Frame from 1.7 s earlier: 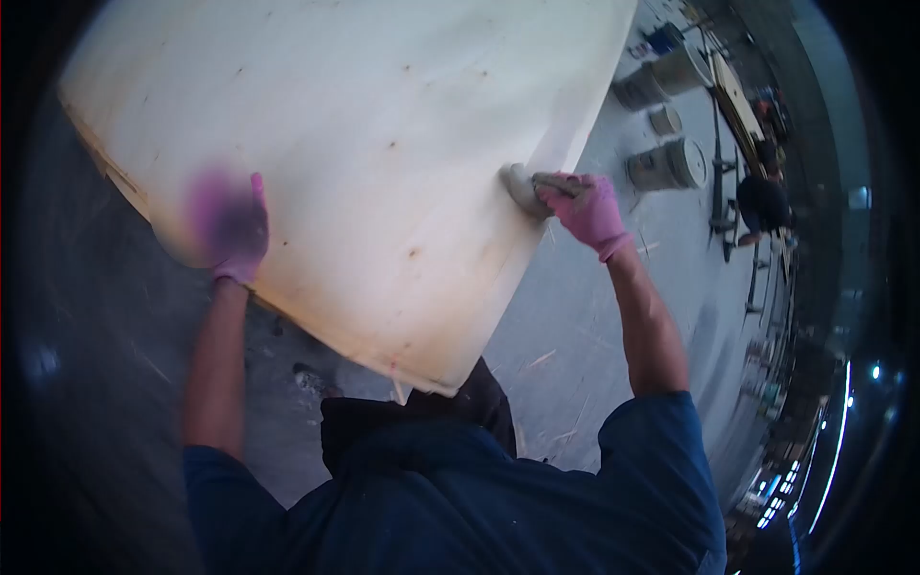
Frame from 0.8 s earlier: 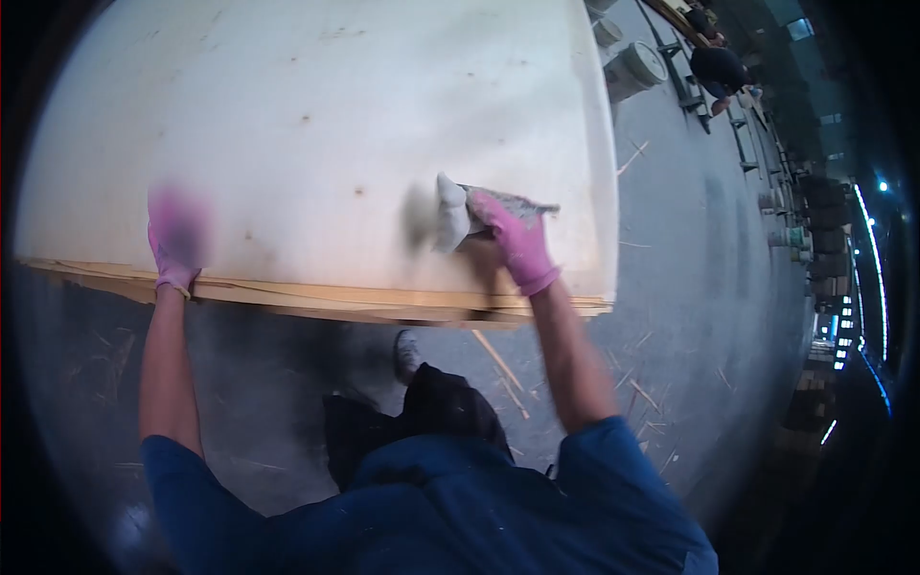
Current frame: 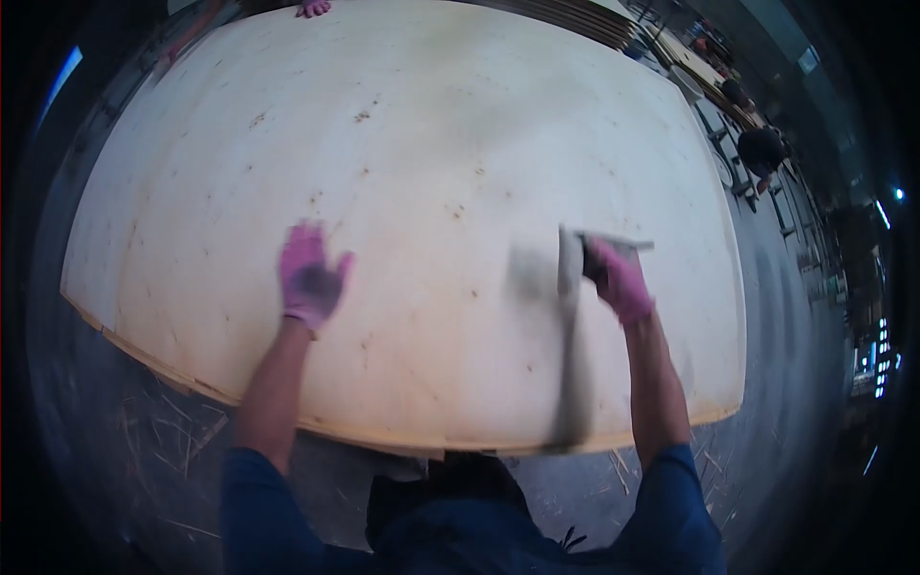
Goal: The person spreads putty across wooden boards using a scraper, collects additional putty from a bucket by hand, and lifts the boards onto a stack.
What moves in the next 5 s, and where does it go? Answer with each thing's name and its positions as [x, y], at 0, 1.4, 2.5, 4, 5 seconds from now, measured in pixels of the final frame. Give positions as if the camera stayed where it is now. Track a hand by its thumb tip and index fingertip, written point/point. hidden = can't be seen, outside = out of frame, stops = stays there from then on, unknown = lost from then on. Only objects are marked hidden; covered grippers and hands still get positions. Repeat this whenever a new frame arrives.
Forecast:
putty scraper: [582, 253] [283, 389] [198, 107] [76, 277] [61, 278]
left hand: [346, 258]/[315, 225] [144, 282]/[131, 268] [98, 219]/[92, 209] [70, 269]/[68, 251] [66, 281]/[70, 276]
right hand: [593, 241]/[582, 239] [284, 393]/[290, 381] [193, 105]/[203, 102] [76, 281]/[76, 273] [61, 284]/[61, 273]

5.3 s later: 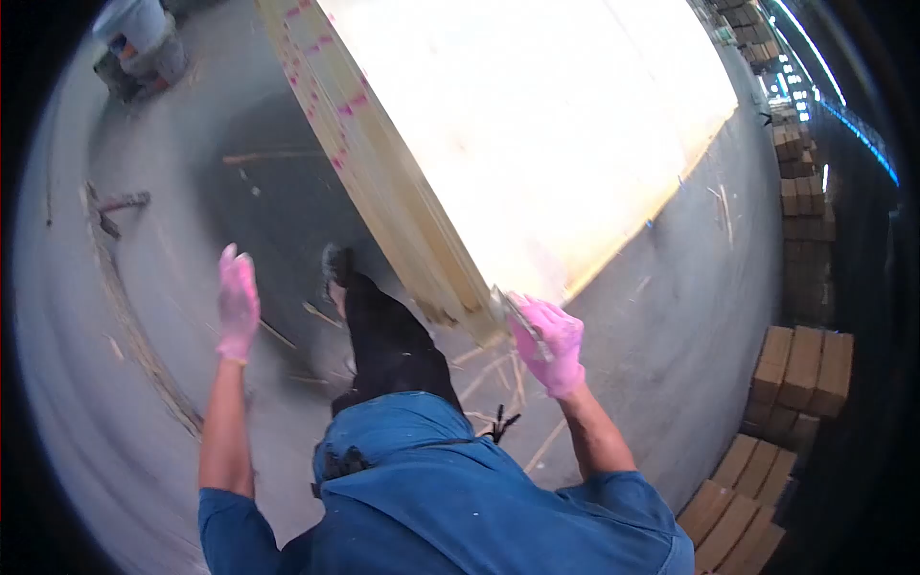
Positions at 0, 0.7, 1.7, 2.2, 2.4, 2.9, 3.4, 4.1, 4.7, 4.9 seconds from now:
putty scraper: [513, 315] outside outside outside hidden hidden hidden hidden hidden hidden
large plywood sheet: [539, 93] [539, 93] [539, 93] [539, 93] [539, 93] [539, 93] outside outside outside outside
left hand: [244, 262]/[235, 249] [129, 226]/[129, 237] outside outside outside outside outside outside outside outside
right hand: [522, 319]/[516, 297] outside outside outside unknown

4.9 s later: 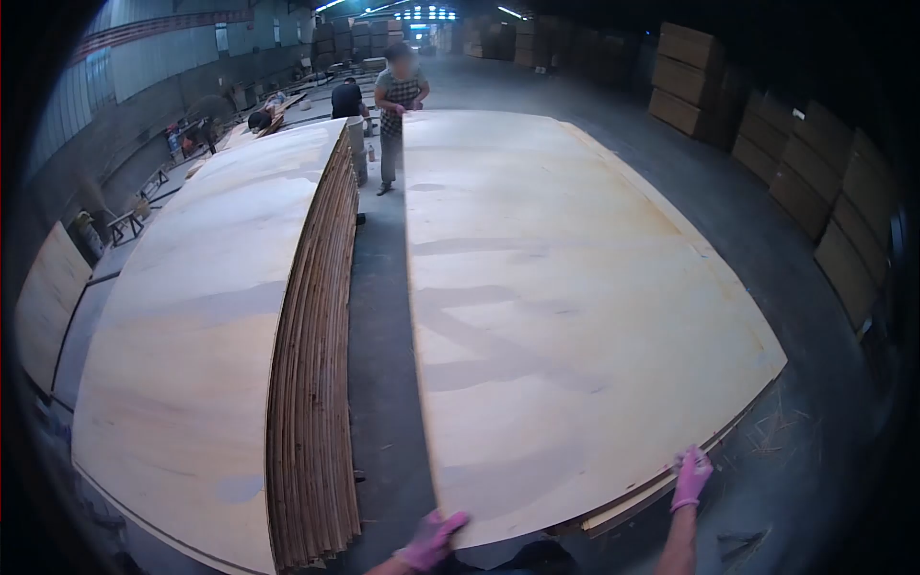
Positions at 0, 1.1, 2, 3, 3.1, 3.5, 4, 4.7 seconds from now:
large plywood sheet: [546, 259] [473, 255] [178, 394] [185, 395] [218, 344] stops
left hand: [465, 524]/[464, 508] [389, 521]/[406, 525] [171, 569]/[182, 569] [160, 548]/[167, 559] [159, 553]/[162, 558] outside outside outside
right hand: [690, 450]/[685, 454] [606, 565]/[653, 498] [240, 520]/[238, 495] outside outside outside outside outside

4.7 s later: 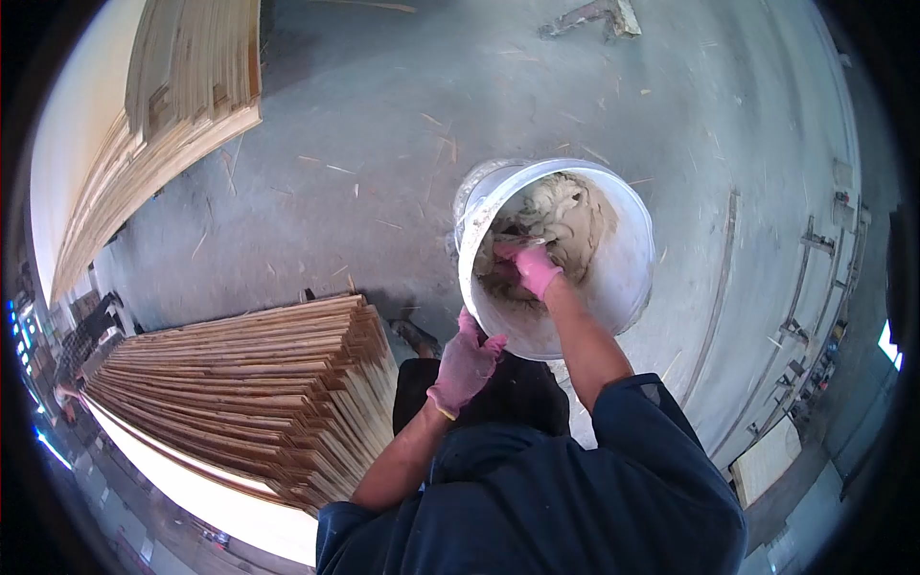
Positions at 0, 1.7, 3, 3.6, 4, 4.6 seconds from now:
putty scraper: [517, 244] outside outside outside outside outside
left hand: [502, 335]/[480, 309] outside outside/[394, 574] [319, 573]/[307, 573] [310, 569]/[299, 569] [300, 570]/[287, 569]
right hand: [498, 247]/[496, 246] outside outside outside outside outside

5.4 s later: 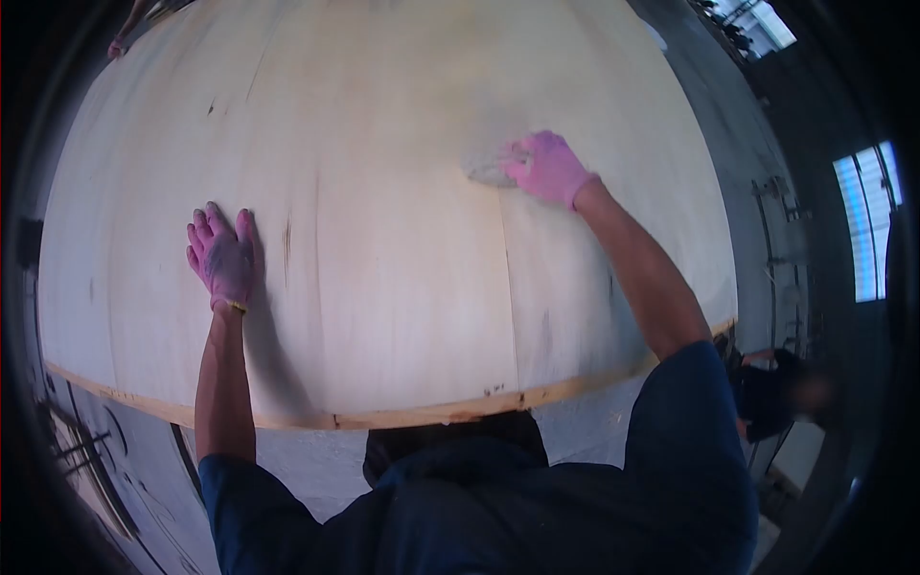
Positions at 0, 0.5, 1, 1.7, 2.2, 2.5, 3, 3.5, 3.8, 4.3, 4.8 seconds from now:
putty scraper: [499, 165] [527, 259] [411, 408] [249, 400] [119, 165] [151, 130] [102, 313] [106, 379] [84, 378] [38, 261] [49, 218]
left hand: [242, 216]/[207, 207] [160, 320]/[139, 304] [167, 317]/[142, 302] [92, 338]/[79, 332] [60, 282]/[53, 275] [59, 278]/[52, 271] [55, 301]/[50, 289] [50, 335]/[45, 327] [51, 336]/[44, 328] [39, 307]/[35, 301] [39, 304]/[37, 297]
right hand: [504, 171]/[508, 154] [519, 262]/[527, 240] [413, 415]/[420, 397] [253, 399]/[252, 389] [116, 156]/[121, 151] [143, 127]/[153, 115] [98, 320]/[107, 310] [106, 385]/[106, 375] [83, 382]/[85, 373] [35, 256]/[36, 253] [45, 217]/[49, 204]

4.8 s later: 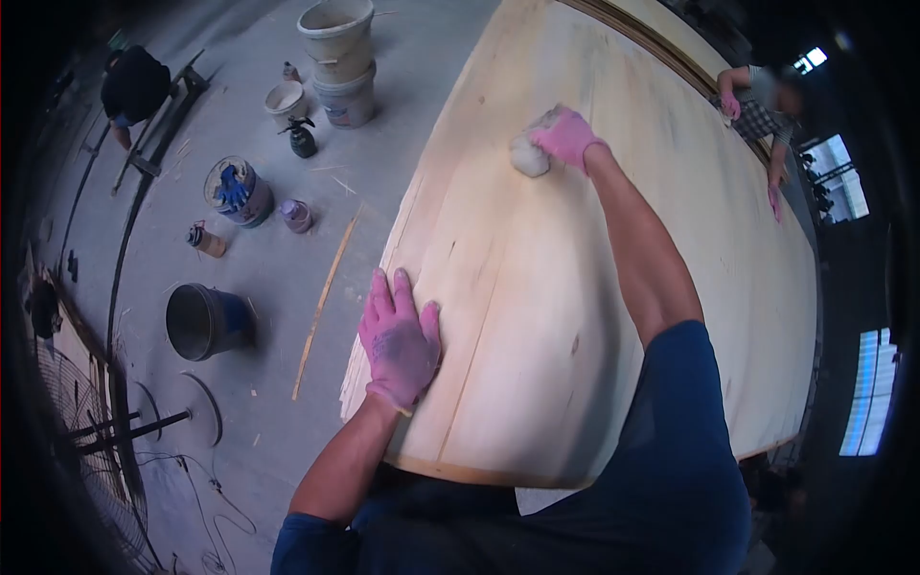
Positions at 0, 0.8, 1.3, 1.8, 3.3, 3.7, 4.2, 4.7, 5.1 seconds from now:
putty scraper: [536, 142] [480, 348] [402, 448] [512, 212] outside outside outside outside outside
left hand: [430, 307]/[398, 274] [295, 411]/[283, 380] [224, 337]/[222, 322] [315, 115]/[323, 101] outside outside outside outside outside
right hand: [533, 129]/[544, 117] [475, 352]/[493, 334] [406, 467]/[415, 452] [527, 210]/[529, 209] outside outside outside outside outside

